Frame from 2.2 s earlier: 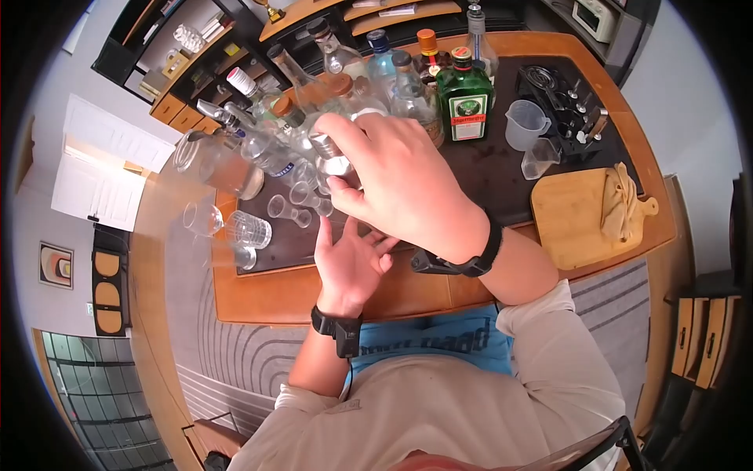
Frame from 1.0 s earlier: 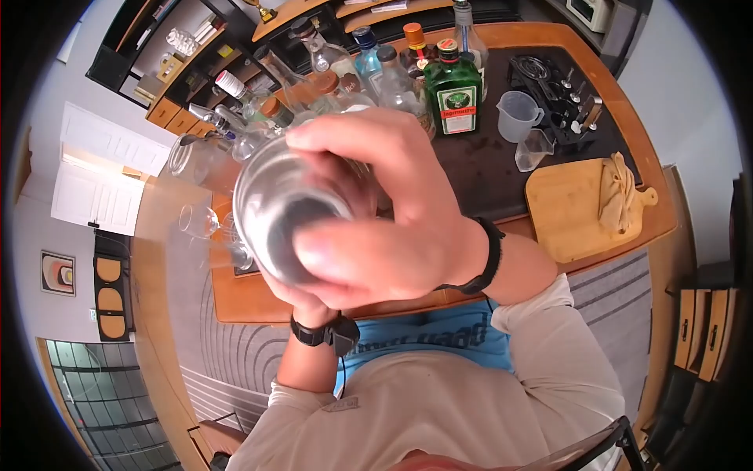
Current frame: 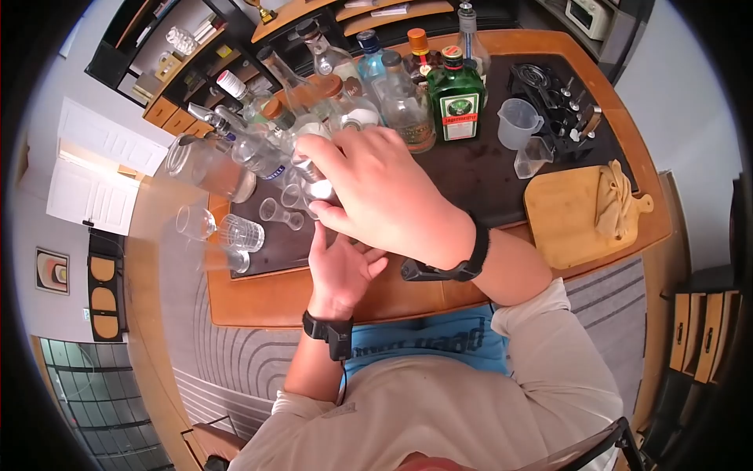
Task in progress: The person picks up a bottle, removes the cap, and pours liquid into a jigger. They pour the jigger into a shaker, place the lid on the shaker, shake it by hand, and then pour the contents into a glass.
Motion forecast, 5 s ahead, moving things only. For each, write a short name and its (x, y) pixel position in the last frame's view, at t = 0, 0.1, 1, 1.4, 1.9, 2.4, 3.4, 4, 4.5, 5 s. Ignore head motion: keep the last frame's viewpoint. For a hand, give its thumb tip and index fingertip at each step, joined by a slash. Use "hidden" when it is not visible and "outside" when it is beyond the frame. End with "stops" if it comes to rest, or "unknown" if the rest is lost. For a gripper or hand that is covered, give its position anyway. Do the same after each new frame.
stainless steel cocktail shaker: (335, 194) (332, 197) (335, 190) (329, 197) (307, 213) (332, 189) (310, 184) (342, 186) (344, 197) (304, 213)
left hand: (316, 216)/(363, 204) (320, 214)/(364, 201) (312, 214)/(359, 196) (308, 215)/(354, 202) (269, 234)/(304, 193) (317, 216)/(367, 203) (265, 231)/(309, 185) (333, 217)/(377, 202) (310, 216)/(353, 194) (293, 263)/(296, 226)
right hand: (326, 199)/(304, 151) (322, 204)/(302, 154) (324, 197)/(304, 148) (322, 206)/(301, 157) (299, 268)/(282, 232) (313, 196)/(297, 145) (306, 222)/(285, 154) (328, 196)/(313, 140) (335, 207)/(317, 154) (315, 255)/(283, 223)

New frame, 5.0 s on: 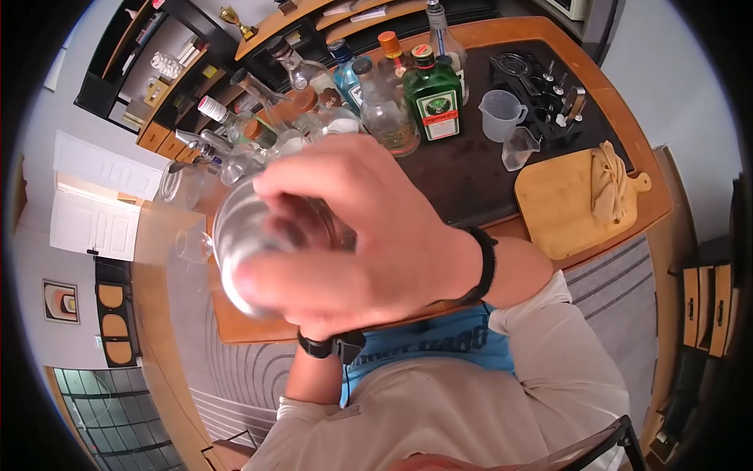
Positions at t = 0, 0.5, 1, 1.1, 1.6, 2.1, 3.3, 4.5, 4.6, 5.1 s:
stainless steel cocktail shaker: (285, 232) (323, 202) (310, 203) (324, 197) (284, 239) (316, 204) (342, 193) (284, 225) (282, 232) (344, 191)
left hand: (284, 279)/(285, 242) (302, 229)/(349, 210) (283, 233)/(325, 204) (308, 232)/(354, 213) (247, 277)/(270, 230) (287, 240)/(330, 213) (306, 232)/(354, 223) (256, 260)/(277, 215) (248, 262)/(269, 217) (303, 236)/(348, 226)
right hand: (289, 274)/(244, 252) (312, 205)/(297, 154) (304, 220)/(269, 172) (316, 207)/(287, 157) (291, 309)/(253, 308) (303, 219)/(271, 166) (324, 195)/(308, 149) (284, 266)/(245, 238) (289, 288)/(255, 273) (318, 193)/(310, 138)

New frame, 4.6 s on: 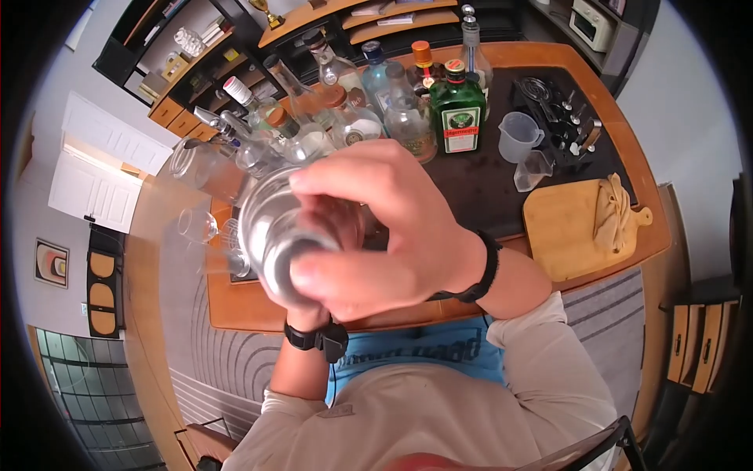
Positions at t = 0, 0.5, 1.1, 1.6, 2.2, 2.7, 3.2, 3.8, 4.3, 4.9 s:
stainless steel cocktail shaker: (304, 223) (363, 190) (322, 199) (325, 203) (336, 195) (339, 200) (312, 232) (310, 189) (318, 192) (330, 206)
left hand: (259, 248)/(285, 206) (314, 230)/(358, 226) (279, 239)/(324, 198) (242, 271)/(278, 208) (310, 226)/(356, 200) (305, 225)/(349, 202) (283, 231)/(312, 189) (285, 237)/(326, 195) (286, 224)/(320, 192) (253, 250)/(278, 193)
right hand: (312, 278)/(292, 257) (342, 188)/(343, 133) (321, 241)/(301, 183) (310, 267)/(312, 198) (324, 210)/(296, 152) (335, 212)/(307, 163) (308, 293)/(298, 328) (318, 213)/(284, 162) (321, 213)/(296, 166) (318, 265)/(310, 248)

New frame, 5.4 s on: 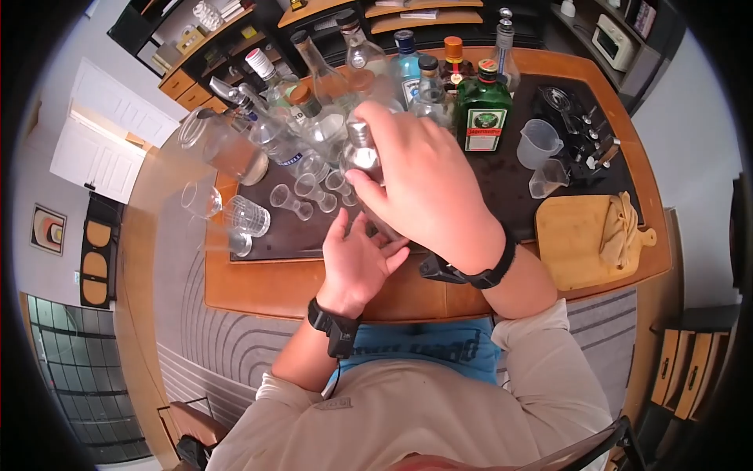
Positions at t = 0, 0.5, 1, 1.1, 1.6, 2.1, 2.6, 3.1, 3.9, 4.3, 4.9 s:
stainless steel cocktail shaker: (373, 177) (391, 189) (373, 149) (403, 181) (398, 176) (385, 204) (393, 184) (409, 201) (422, 203) (386, 175) (416, 207)
left hand: (338, 208)/(376, 202) (291, 211)/(321, 159) (298, 197)/(342, 159) (264, 207)/(307, 143) (353, 203)/(393, 206) (263, 205)/(300, 144) (358, 214)/(402, 214) (255, 197)/(306, 132) (258, 200)/(307, 135) (355, 203)/(397, 205) (259, 207)/(304, 142)
right hand: (362, 174)/(366, 120) (350, 257)/(427, 182) (356, 200)/(370, 108) (361, 262)/(485, 216) (383, 167)/(386, 113) (362, 310)/(443, 350) (379, 169)/(376, 117) (371, 287)/(572, 286) (362, 258)/(517, 149) (366, 169)/(366, 109) (366, 207)/(411, 100)

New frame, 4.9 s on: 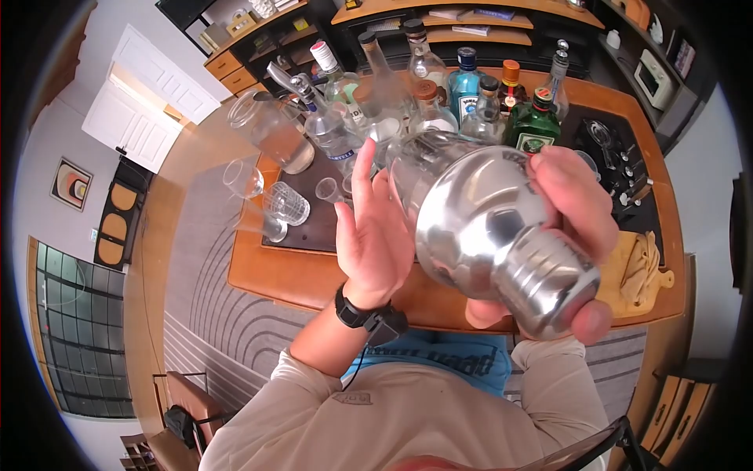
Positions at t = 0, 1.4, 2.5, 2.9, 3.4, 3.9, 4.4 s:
stainless steel cocktail shaker: (482, 218) (446, 186) (437, 169) (417, 190) (434, 173) (388, 177) (410, 165)
left hand: (327, 194)/(371, 140) (416, 215)/(450, 220) (402, 201)/(446, 197) (356, 202)/(394, 172) (411, 210)/(452, 191) (365, 193)/(403, 170) (370, 197)/(412, 174)
right hand: (441, 211)/(516, 127) (438, 179)/(448, 129) (444, 180)/(464, 132) (466, 225)/(491, 243) (435, 179)/(445, 131) (426, 207)/(445, 185) (432, 189)/(448, 136)

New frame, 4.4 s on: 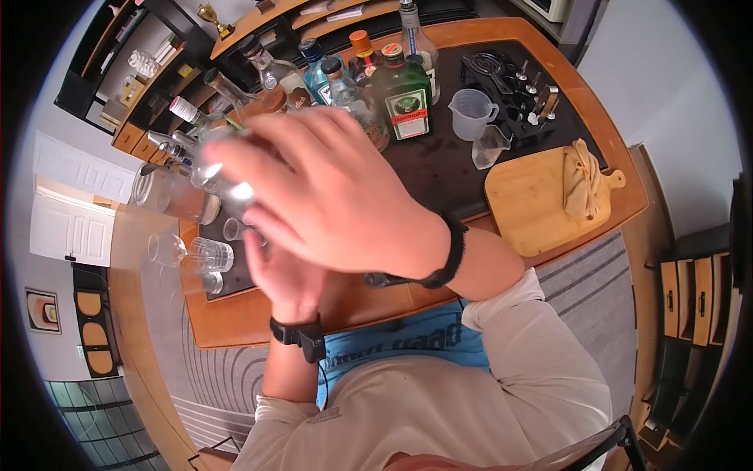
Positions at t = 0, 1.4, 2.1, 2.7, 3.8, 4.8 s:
stainless steel cocktail shaker: (256, 188) (249, 207) (237, 260) (281, 191) (230, 282) (237, 247)
left hand: (250, 228)/(284, 188) (249, 226)/(268, 195) (246, 226)/(270, 191) (279, 223)/(322, 195) (251, 230)/(288, 195) (248, 239)/(267, 205)
right hand: (264, 209)/(232, 163) (257, 231)/(231, 203) (241, 318)/(226, 366) (281, 201)/(265, 150) (243, 356)/(223, 353) (248, 293)/(232, 279)

